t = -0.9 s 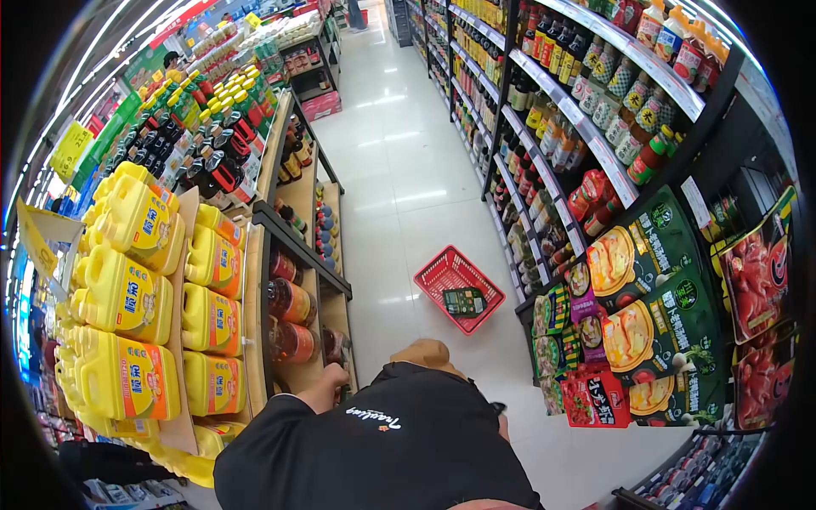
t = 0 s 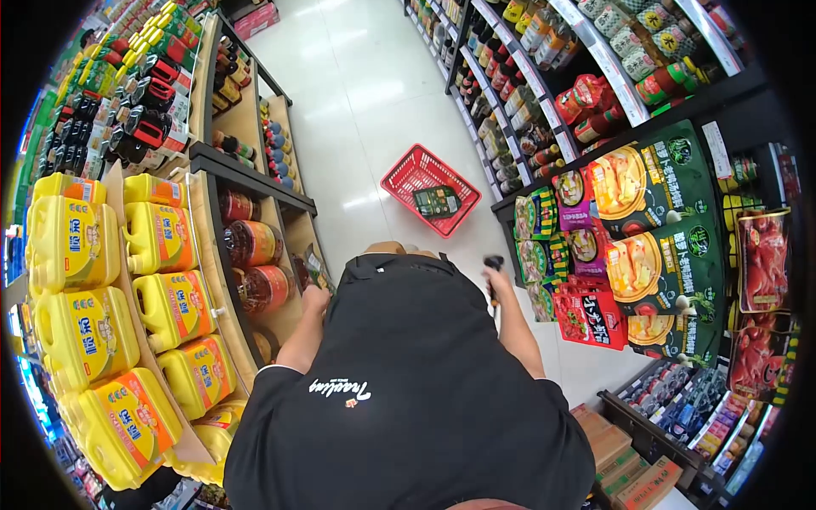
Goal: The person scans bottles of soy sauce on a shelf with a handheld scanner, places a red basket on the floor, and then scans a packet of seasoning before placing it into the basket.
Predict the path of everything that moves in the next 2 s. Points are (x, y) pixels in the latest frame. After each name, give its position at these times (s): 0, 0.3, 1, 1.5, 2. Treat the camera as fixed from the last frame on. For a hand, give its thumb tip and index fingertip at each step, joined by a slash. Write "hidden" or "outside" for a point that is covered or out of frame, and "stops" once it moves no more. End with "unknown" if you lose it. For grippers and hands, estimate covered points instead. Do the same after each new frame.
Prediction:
black handheld barcode scanner: (493, 266) (510, 317) (498, 248) (499, 297) (497, 291)
dark green seasoning packet: (315, 269) (309, 268) (396, 204) (416, 164) (423, 178)
left hand: (327, 288)/(320, 294) (315, 290)/(310, 295) (393, 198)/(397, 202) (387, 195)/(383, 204) (327, 288)/(322, 292)
right hand: (483, 270)/(488, 274) (499, 318)/(504, 322) (487, 256)/(496, 256) (487, 301)/(492, 306) (484, 297)/(492, 301)

